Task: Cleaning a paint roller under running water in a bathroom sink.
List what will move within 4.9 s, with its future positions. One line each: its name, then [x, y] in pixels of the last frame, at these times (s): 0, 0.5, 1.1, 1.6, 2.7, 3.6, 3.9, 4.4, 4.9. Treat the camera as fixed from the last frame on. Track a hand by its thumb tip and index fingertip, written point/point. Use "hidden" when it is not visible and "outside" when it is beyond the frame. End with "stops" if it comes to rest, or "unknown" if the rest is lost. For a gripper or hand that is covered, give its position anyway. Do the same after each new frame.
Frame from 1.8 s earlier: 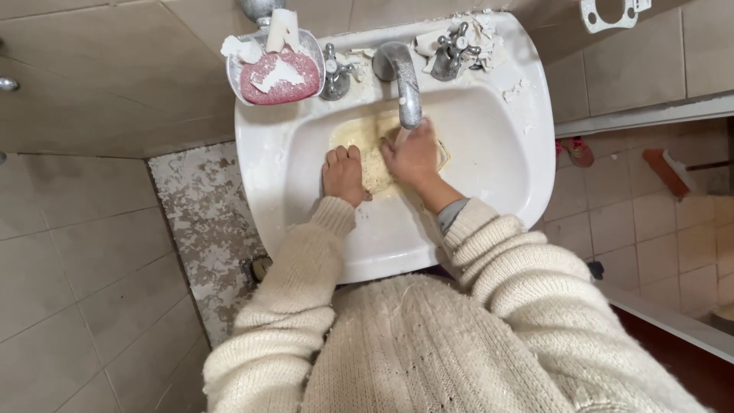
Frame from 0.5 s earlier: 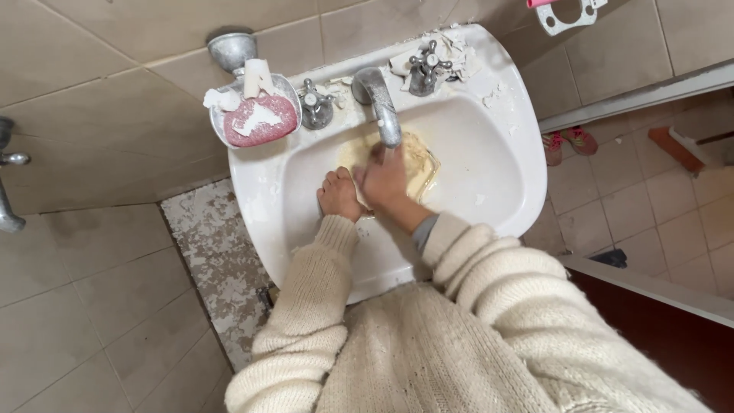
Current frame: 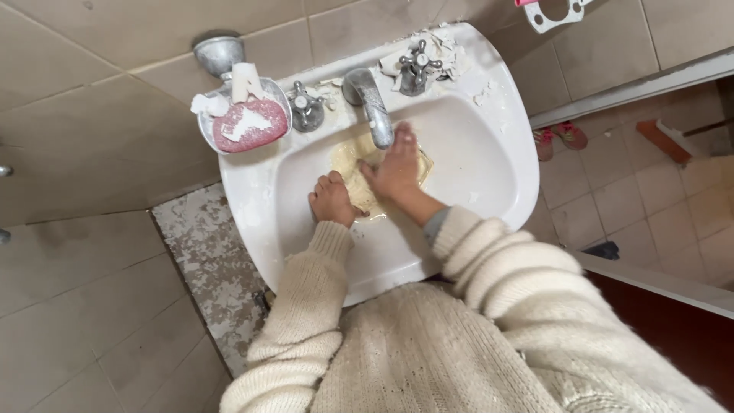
yellow paint roller with white handle: [373, 184] [369, 187] [371, 191] [376, 190] [379, 187] [404, 178] [398, 181] [392, 181] [382, 185]
left hand: [366, 214]/[338, 183] [368, 225]/[346, 205] [374, 219]/[349, 208] [371, 213]/[355, 207] [380, 216]/[353, 200] [408, 189]/[386, 155] [398, 180]/[372, 169] [393, 207]/[365, 176] [384, 207]/[355, 185]
right hand: [357, 167]/[388, 139] [352, 182]/[373, 149] [355, 184]/[374, 144] [354, 190]/[372, 159] [354, 182]/[356, 163] [402, 150]/[401, 140] [400, 150]/[400, 141] [404, 149]/[401, 140] [366, 178]/[368, 165]

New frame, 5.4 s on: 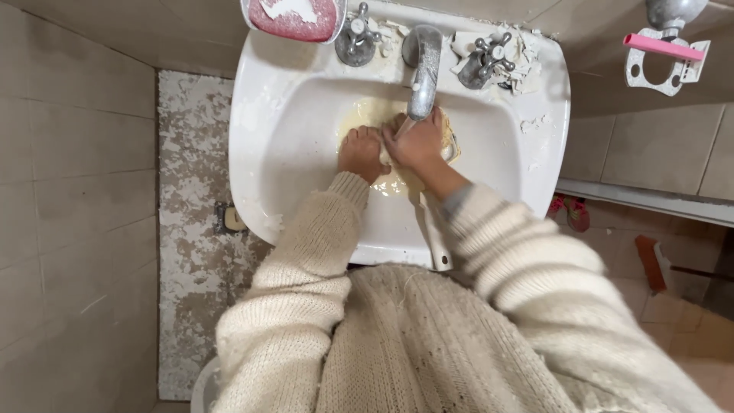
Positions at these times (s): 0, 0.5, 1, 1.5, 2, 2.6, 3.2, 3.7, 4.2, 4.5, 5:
yellow paint roller with white handle: [397, 149] [388, 157] [381, 141] [375, 138] [390, 133] [394, 143] [385, 146] [376, 163] [384, 155] [385, 155] [396, 139]
left hand: [387, 171]/[372, 137] [376, 162]/[364, 142] [366, 152]/[365, 127] [370, 154]/[341, 123] [372, 104]/[387, 97] [389, 110]/[403, 107] [376, 124]/[389, 128] [356, 144]/[356, 149] [378, 139]/[394, 140] [371, 144]/[381, 150] [392, 121]/[412, 117]
right hand: [380, 122]/[395, 116] [378, 132]/[391, 130] [381, 128]/[380, 124] [373, 121]/[374, 117] [389, 110]/[392, 102] [399, 111]/[400, 110] [378, 125]/[397, 111] [375, 130]/[387, 117] [376, 135]/[388, 122] [397, 124]/[414, 112] [387, 115]/[406, 100]

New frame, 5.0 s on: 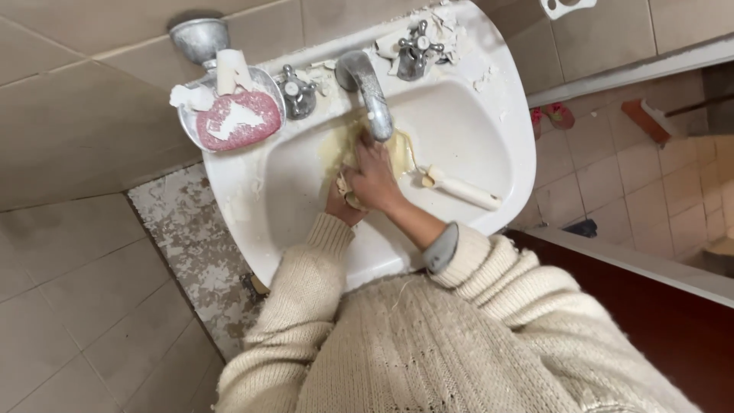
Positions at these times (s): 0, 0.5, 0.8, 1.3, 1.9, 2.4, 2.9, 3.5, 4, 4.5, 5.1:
yellow paint roller with white handle: [361, 174] [367, 182] [370, 189] [368, 186] [372, 171] [370, 167] [368, 171] [371, 175] [381, 178] [383, 184] [378, 187]
chrome cross tap handle: [292, 88] [292, 88] [292, 88] [292, 88] [292, 88] [292, 88] [297, 78] [311, 85] [317, 96] stops
left hand: [350, 160]/[366, 146] [361, 176]/[371, 173] [356, 150]/[386, 144] [353, 163]/[375, 149] [361, 160]/[377, 158] [363, 163]/[373, 158] [362, 167]/[369, 159] [363, 170]/[372, 161] [366, 161]/[383, 158] [369, 177]/[379, 170] [360, 183]/[374, 171]
right hand: [343, 159]/[353, 136] [367, 151]/[379, 130] [368, 170]/[372, 144] [355, 152]/[357, 121] [411, 117]/[415, 88] [430, 27]/[448, 42] [291, 99]/[316, 78] [320, 110]/[309, 110] [399, 144]/[409, 109] [380, 159]/[401, 129] [367, 161]/[374, 148]

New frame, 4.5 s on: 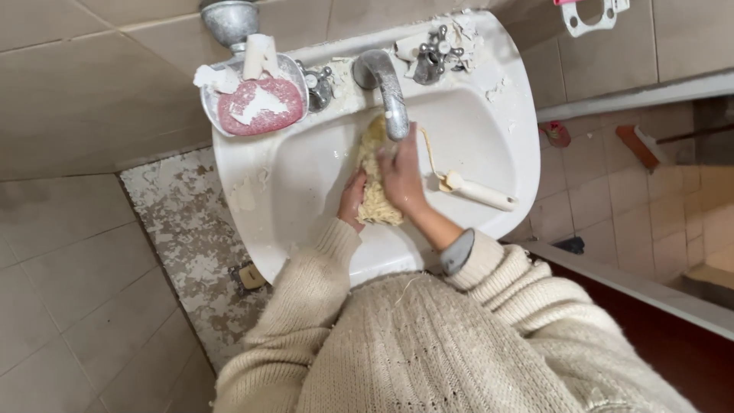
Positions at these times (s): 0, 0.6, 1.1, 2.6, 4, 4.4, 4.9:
yellow paint roller with white handle: [380, 178] [375, 180] [374, 171] [362, 182] [376, 177] [374, 166] [379, 165]
left hand: [366, 169]/[376, 163] [356, 175]/[370, 164] [352, 178]/[363, 164] [376, 183]/[361, 158] [397, 172]/[373, 144] [393, 173]/[363, 134] [397, 179]/[371, 135]
right hand: [379, 152]/[402, 122] [366, 153]/[372, 140] [390, 110]/[375, 118] [398, 138]/[406, 130] [391, 153]/[385, 142] [385, 143]/[380, 128] [390, 155]/[383, 126]

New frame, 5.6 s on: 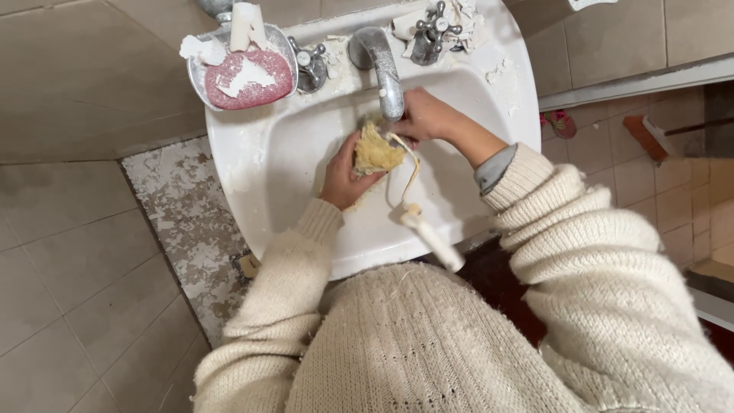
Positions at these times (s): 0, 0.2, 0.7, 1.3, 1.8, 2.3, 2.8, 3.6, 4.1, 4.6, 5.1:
yellow paint roller with white handle: [372, 158] [370, 166] [368, 165] [371, 156] [372, 174] [386, 157] [390, 149] [399, 156] [397, 147] [406, 152] [404, 153]
left hand: [383, 171]/[362, 128] [383, 178]/[372, 129] [377, 178]/[367, 128] [386, 172]/[362, 127] [386, 183]/[392, 139] [387, 183]/[365, 138] [414, 176]/[389, 133] [408, 177]/[396, 135] [422, 152]/[383, 119] [431, 156]/[406, 120] [427, 163]/[401, 115]
right hand: [389, 131]/[396, 128] [378, 133]/[388, 125] [380, 136]/[384, 132] [392, 138]/[380, 125] [388, 134]/[378, 126] [409, 126]/[395, 118] [410, 122]/[413, 120] [421, 130]/[407, 124] [415, 112]/[422, 123] [416, 121]/[413, 114] [416, 123]/[412, 115]

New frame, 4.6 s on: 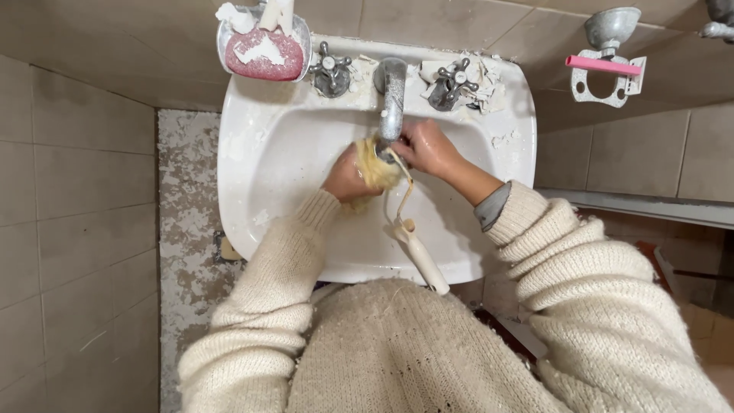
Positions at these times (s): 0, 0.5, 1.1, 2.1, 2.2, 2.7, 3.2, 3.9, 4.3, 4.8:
left hand: [391, 179]/[378, 141] [388, 186]/[378, 137] [390, 187]/[383, 140] [384, 201]/[357, 158] [386, 200]/[360, 158] [383, 202]/[365, 162] [347, 146]/[369, 145] [332, 150]/[345, 149] [332, 152]/[354, 151] [348, 183]/[345, 162]
right hand: [388, 145]/[388, 139] [388, 147]/[386, 140] [391, 144]/[389, 134] [379, 170]/[385, 136] [385, 154]/[387, 137] [381, 152]/[386, 136] [429, 140]/[424, 132] [359, 151]/[362, 147] [325, 151]/[324, 133] [353, 149]/[354, 149]

